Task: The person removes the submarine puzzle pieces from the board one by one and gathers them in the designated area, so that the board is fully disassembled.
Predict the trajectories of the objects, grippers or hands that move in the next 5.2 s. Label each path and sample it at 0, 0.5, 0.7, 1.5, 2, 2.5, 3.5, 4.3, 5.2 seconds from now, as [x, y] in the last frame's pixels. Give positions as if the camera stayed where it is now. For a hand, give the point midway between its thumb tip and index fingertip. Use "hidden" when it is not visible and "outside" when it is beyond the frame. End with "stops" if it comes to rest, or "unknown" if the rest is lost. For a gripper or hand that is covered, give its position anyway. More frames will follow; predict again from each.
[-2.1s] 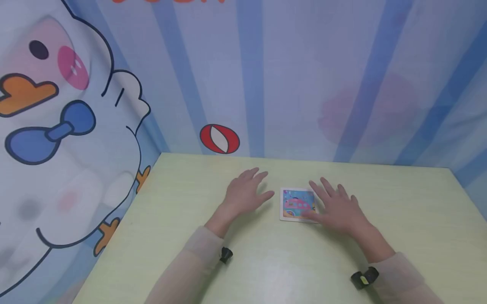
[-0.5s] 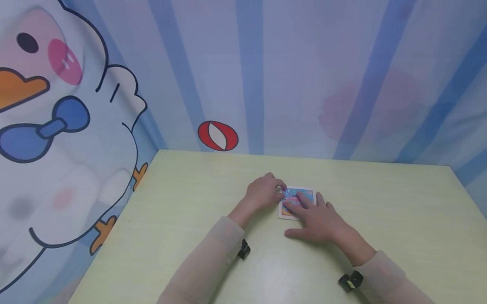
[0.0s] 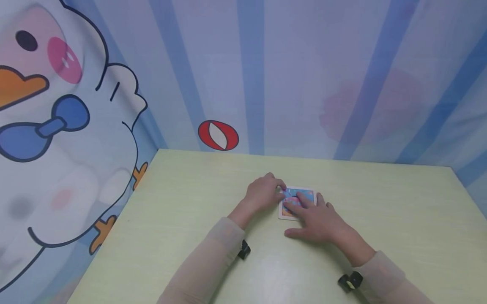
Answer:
blue and purple corner puzzle piece: [288, 192] [288, 192] [288, 192] [288, 192] [288, 192] [288, 192] [290, 193] [290, 190] [250, 183]
left hand: [281, 189] [281, 189] [281, 189] [282, 188] [282, 190] [283, 189] [286, 189] [283, 184] [246, 176]

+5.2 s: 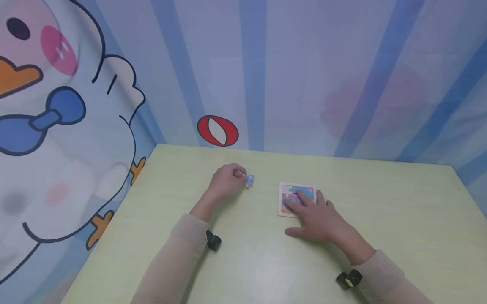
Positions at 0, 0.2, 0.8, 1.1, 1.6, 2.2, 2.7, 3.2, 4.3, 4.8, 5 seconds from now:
blue and purple corner puzzle piece: [250, 180] [238, 178] [231, 180] stops
blue edge puzzle piece with dark spot: [297, 189] [297, 189] [297, 189] [297, 189] [297, 189] [297, 189] [297, 189] [297, 190] [297, 189] [290, 185] [283, 184]
left hand: [245, 173] [235, 172] [228, 174] [230, 173] [246, 173] [273, 179] [287, 186] [288, 188] [288, 185] [280, 181] [274, 180]

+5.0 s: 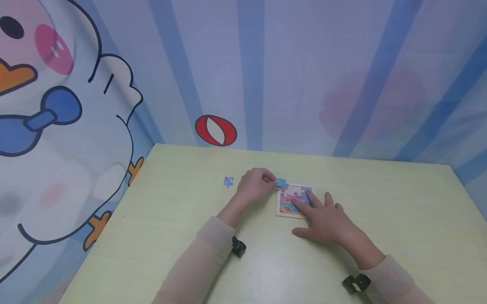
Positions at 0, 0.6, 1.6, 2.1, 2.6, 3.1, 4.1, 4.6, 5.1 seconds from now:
blue edge puzzle piece with dark spot: [282, 183] [252, 179] [244, 182] stops
left hand: [272, 179] [246, 175] [237, 176] [244, 175] [266, 180] [288, 187] [298, 191] [299, 189] [296, 187]

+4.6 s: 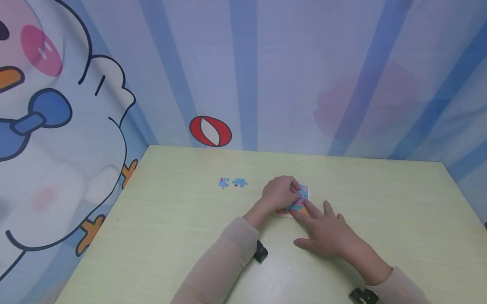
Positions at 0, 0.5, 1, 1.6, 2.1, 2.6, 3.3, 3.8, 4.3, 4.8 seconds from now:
light blue corner puzzle piece: [303, 192] [299, 190] [279, 184] [260, 184] [259, 185] [258, 185] hidden hidden hidden hidden
left hand: [294, 189] [292, 187] [274, 183] [256, 183] [253, 183] [253, 183] [266, 187] [275, 192] stops

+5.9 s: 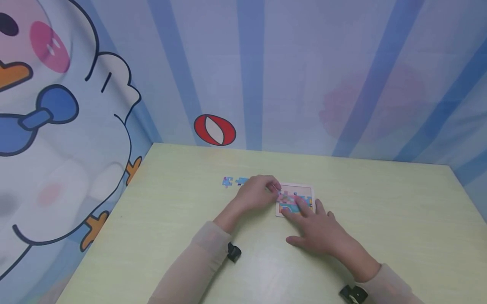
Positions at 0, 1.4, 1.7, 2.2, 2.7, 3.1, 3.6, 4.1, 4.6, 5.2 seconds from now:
pink and blue edge puzzle piece: [283, 195] [228, 194] stops
left hand: [275, 189] [224, 187] [222, 187] [224, 184] [243, 184] [259, 185] [281, 191] [288, 195] stops

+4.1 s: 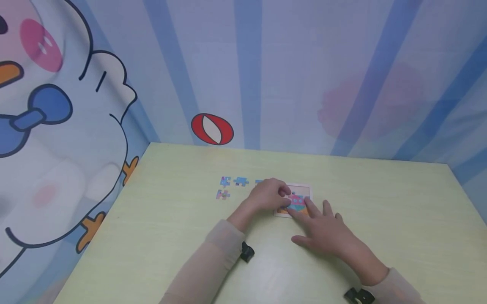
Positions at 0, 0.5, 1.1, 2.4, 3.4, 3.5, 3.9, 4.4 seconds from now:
bright pink puzzle piece: [294, 199] [294, 199] [295, 197] [250, 194] [238, 194] stops
left hand: [286, 195] [287, 194] [287, 192] [246, 185] [235, 186] [235, 186] [239, 185] [254, 186]

